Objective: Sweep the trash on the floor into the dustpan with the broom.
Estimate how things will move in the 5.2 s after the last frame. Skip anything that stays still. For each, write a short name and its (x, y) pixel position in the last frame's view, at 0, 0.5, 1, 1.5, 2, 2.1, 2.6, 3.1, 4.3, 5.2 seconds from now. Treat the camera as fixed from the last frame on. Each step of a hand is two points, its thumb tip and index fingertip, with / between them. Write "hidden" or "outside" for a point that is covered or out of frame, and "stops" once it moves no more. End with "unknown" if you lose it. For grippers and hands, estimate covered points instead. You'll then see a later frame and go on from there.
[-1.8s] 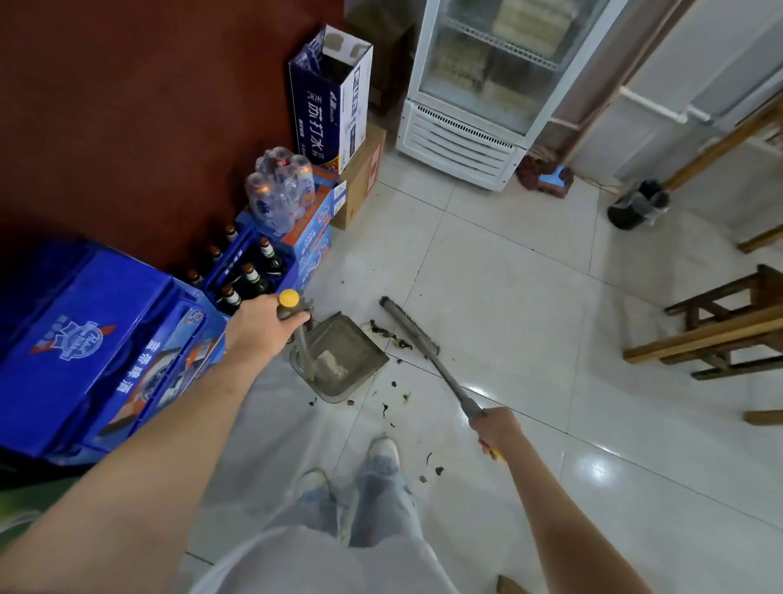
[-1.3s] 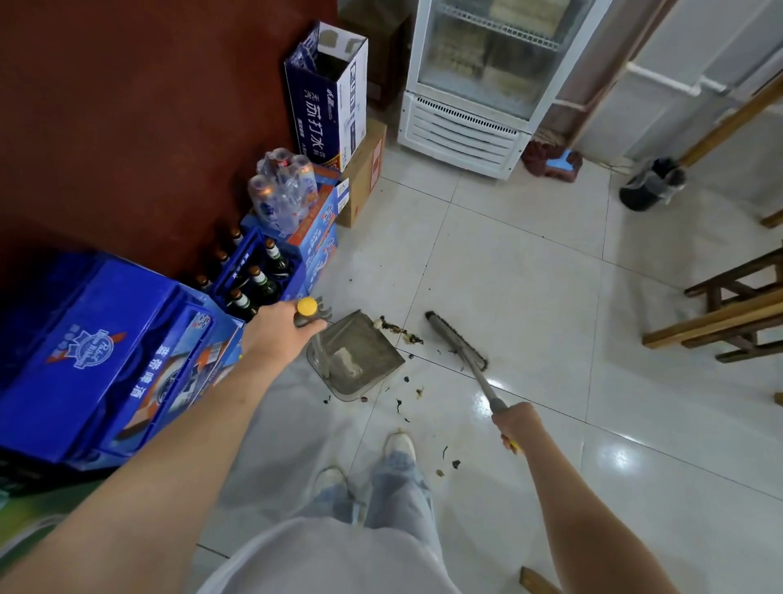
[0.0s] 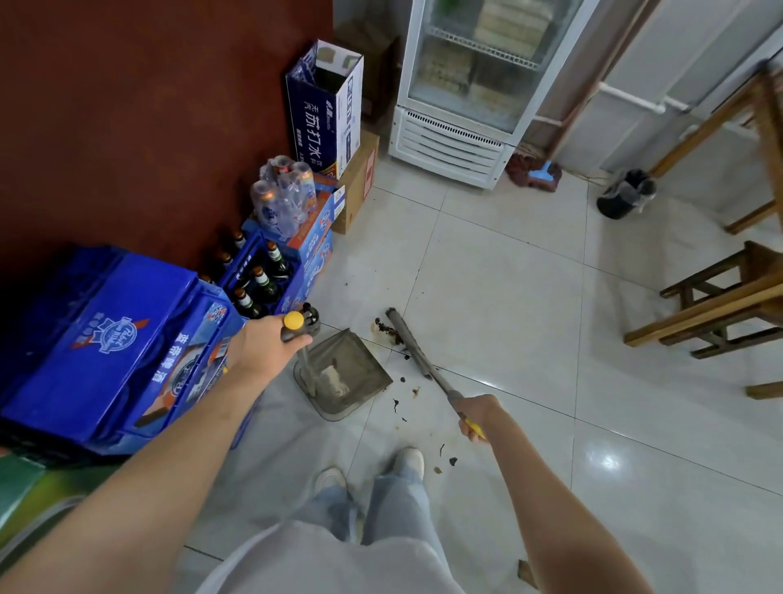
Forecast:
gray broom with yellow-tipped handle: (432, 371) (447, 334) (449, 342) (443, 401) (417, 497) (416, 503) (417, 452) (397, 441) (413, 422) (455, 482)
gray long-handled dustpan: (339, 372) (355, 381) (375, 401) (354, 453) (287, 553) (280, 565) (299, 553) (318, 543) (329, 556) (329, 561)
pile of dark trash scraps: (388, 332) (405, 337) (405, 337) (411, 386) (388, 478) (386, 485) (412, 494) stops
left hand: (312, 337)/(289, 340) (321, 346)/(296, 355) (328, 376)/(305, 389) (294, 430)/(270, 441) (239, 506)/(208, 514) (227, 514)/(196, 523) (233, 522)/(203, 533) (237, 530)/(205, 541) (250, 543)/(219, 558) (271, 531)/(245, 541)
right hand: (456, 404)/(465, 415) (479, 363)/(485, 372) (484, 364)/(490, 372) (491, 439)/(495, 444) (480, 572)/(478, 587) (479, 583)/outside (482, 508)/(485, 517) (462, 474)/(464, 474) (478, 453)/(473, 460) (556, 553)/(551, 551)

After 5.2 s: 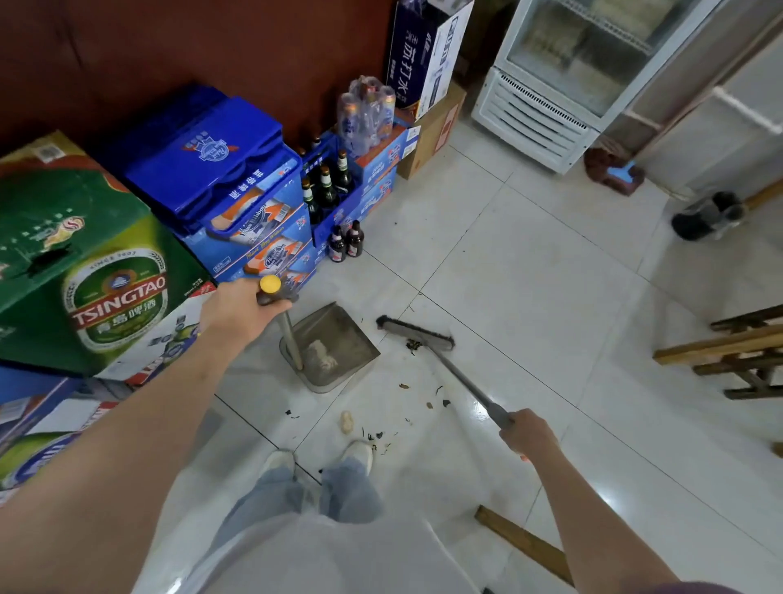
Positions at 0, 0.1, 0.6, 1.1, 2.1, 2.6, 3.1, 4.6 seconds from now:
gray broom with yellow-tipped handle: (443, 360) (442, 358) (456, 323) (431, 363) (393, 359) (431, 376) (439, 330) (427, 398)
gray long-handled dustpan: (327, 347) (325, 347) (326, 342) (318, 347) (295, 369) (303, 369) (319, 358) (286, 388)
left hand: (292, 303)/(271, 306) (293, 303)/(271, 305) (283, 306)/(259, 311) (276, 309)/(252, 314) (252, 328)/(228, 330) (268, 319)/(244, 323) (282, 318)/(256, 321) (263, 339)/(235, 340)
right hand: (512, 433)/(509, 435) (510, 431)/(508, 437) (483, 367)/(487, 377) (462, 426)/(462, 427) (441, 414)/(442, 407) (480, 445)/(477, 444) (482, 386)/(480, 387) (460, 470)/(460, 484)

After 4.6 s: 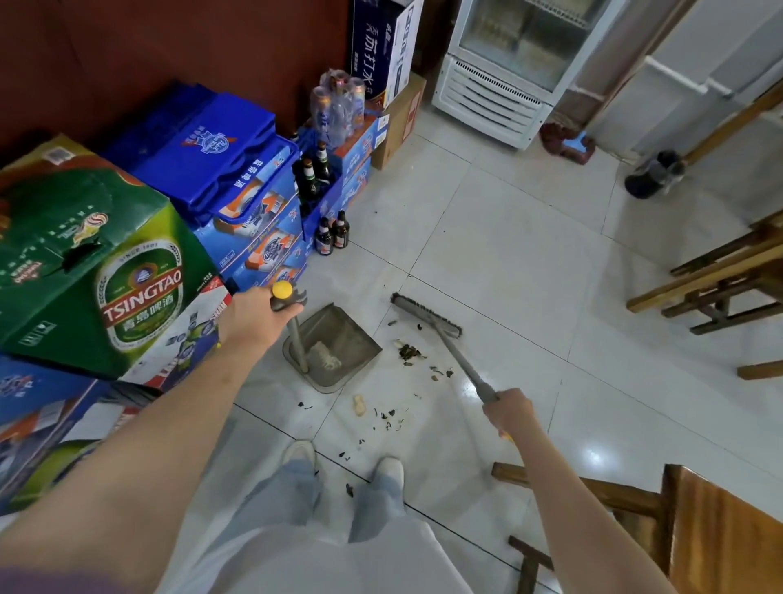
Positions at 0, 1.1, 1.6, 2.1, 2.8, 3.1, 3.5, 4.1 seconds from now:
gray broom with yellow-tipped handle: (450, 347) (457, 313) (456, 374) (447, 407) (424, 428) (430, 440) (476, 424) (464, 425)
gray long-handled dustpan: (329, 347) (371, 349) (356, 365) (331, 395) (320, 404) (320, 411) (337, 423) (341, 420)
pile of dark trash scraps: (409, 353) (409, 353) (409, 353) (409, 367) (394, 371) (389, 380) (381, 384) (381, 384)
left hand: (302, 304)/(275, 309) (312, 328)/(290, 344) (312, 330)/(285, 342) (302, 344)/(277, 349) (301, 354)/(275, 359) (303, 359)/(277, 365) (308, 371)/(278, 374) (293, 379)/(265, 385)
right hand: (491, 402)/(493, 415) (495, 344)/(496, 348) (501, 442)/(504, 449) (485, 467)/(492, 498) (451, 497)/(454, 505) (457, 518)/(459, 530) (507, 478)/(509, 494) (490, 485)/(493, 494)

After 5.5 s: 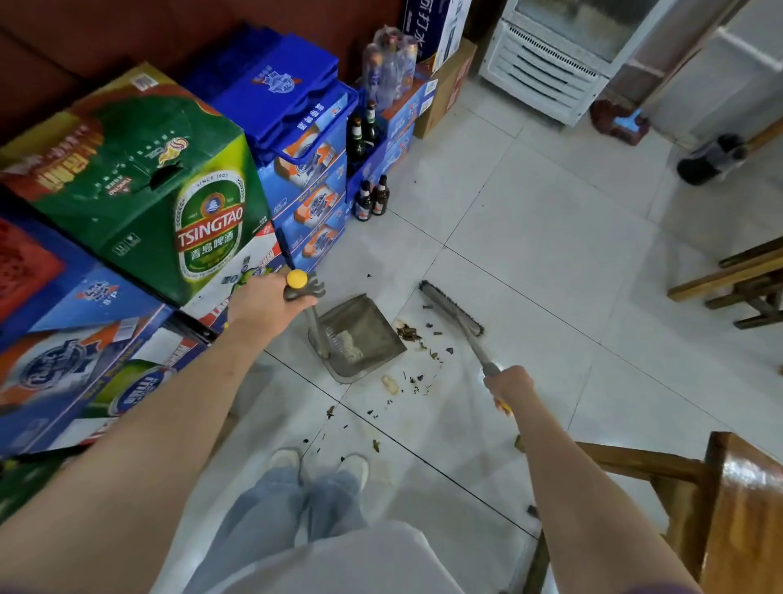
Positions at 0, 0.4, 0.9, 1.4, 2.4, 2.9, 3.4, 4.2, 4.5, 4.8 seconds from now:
gray broom with yellow-tipped handle: (469, 334) (456, 365) (398, 424) (423, 405) (433, 375) (451, 372) (418, 388) (427, 380) (434, 375) (466, 377)
gray long-handled dustpan: (352, 338) (346, 342) (287, 388) (294, 379) (326, 358) (323, 357) (318, 365) (326, 360) stops
pile of dark trash scraps: (409, 333) (409, 333) (383, 357) (393, 349) stops
left hand: (317, 297)/(289, 300) (311, 303)/(280, 302) (261, 338)/(231, 334) (269, 326)/(238, 327) (285, 307)/(251, 313) (283, 317)/(250, 321) stops
right hand: (492, 379)/(497, 392) (477, 425)/(482, 429) (420, 501)/(418, 518) (431, 490)/(434, 495) (465, 474)/(466, 472) (478, 438)/(481, 451) (447, 471)/(444, 476) (451, 460)/(449, 463) (454, 473)/(450, 470) (462, 454)/(469, 450)

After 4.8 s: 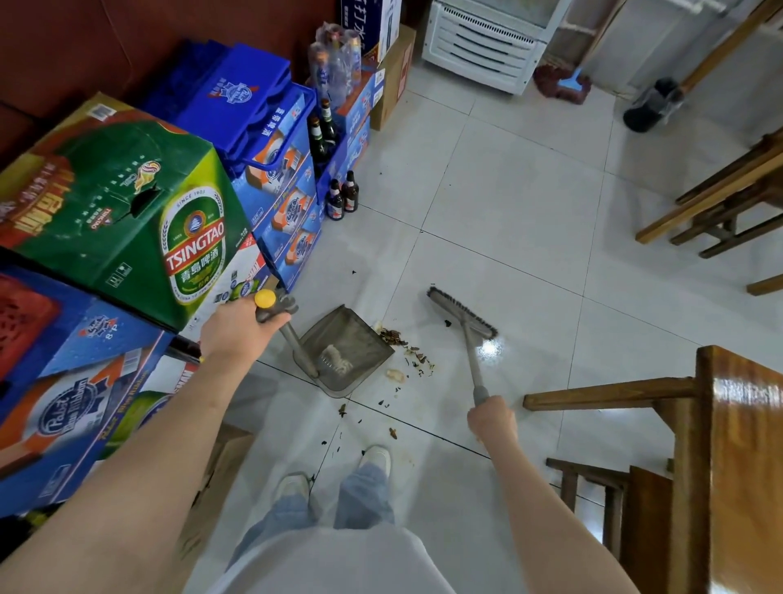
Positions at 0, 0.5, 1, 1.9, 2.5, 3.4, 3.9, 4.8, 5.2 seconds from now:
gray broom with yellow-tipped handle: (470, 343) (451, 369) (474, 385) (450, 384) (421, 380) (453, 309) (426, 319) (396, 299) (410, 335)
gray long-handled dustpan: (339, 350) (339, 352) (332, 361) (322, 360) (317, 360) (326, 312) (327, 319) (316, 317) (313, 332)
left hand: (291, 314)/(262, 322) (290, 310)/(259, 323) (290, 314)/(259, 322) (286, 309)/(255, 317) (281, 306)/(251, 314) (272, 278)/(242, 291) (273, 281)/(244, 296) (269, 283)/(242, 296) (268, 306)/(241, 319)
right hand: (481, 414)/(485, 410) (474, 440)/(476, 444) (468, 460)/(473, 463) (456, 477)/(452, 484) (443, 470)/(439, 477) (469, 352)/(471, 368) (458, 385)/(457, 398) (446, 351)/(441, 349) (464, 392)/(468, 401)

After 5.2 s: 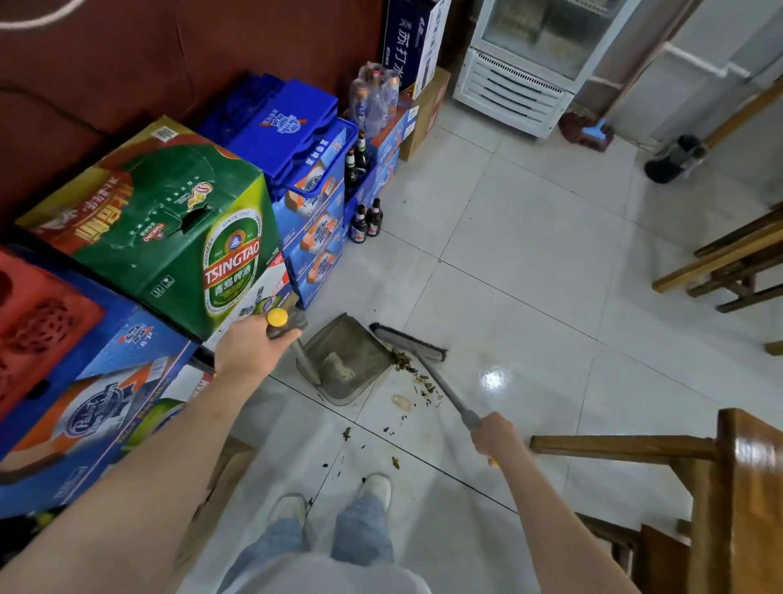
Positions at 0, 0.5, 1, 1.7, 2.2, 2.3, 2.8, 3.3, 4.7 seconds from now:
gray broom with yellow-tipped handle: (431, 369) (425, 395) (419, 335) (418, 377) (416, 428) (417, 425) (404, 427) (394, 472) (406, 571)
gray long-handled dustpan: (340, 359) (325, 391) (330, 377) (325, 382) (310, 412) (305, 419) (296, 435) (290, 457) outside
pile of dark trash scraps: (404, 361) (404, 361) (404, 361) (404, 361) (384, 400) (377, 411) (370, 415) (360, 463) (356, 571)
left hand: (301, 330)/(273, 339) (280, 355)/(251, 369) (286, 340)/(255, 353) (283, 346)/(253, 355) (276, 376)/(248, 385) (274, 381)/(243, 389) (268, 395)/(237, 403) (264, 412)/(232, 420) (223, 570)/(179, 591)
right hand: (482, 432)/(484, 441) (469, 452)/(474, 475) (452, 373)/(457, 388) (460, 440)/(460, 439) (463, 490)/(468, 520) (464, 492)/(466, 519) (436, 487)/(438, 504) (433, 556)/(434, 576) outside

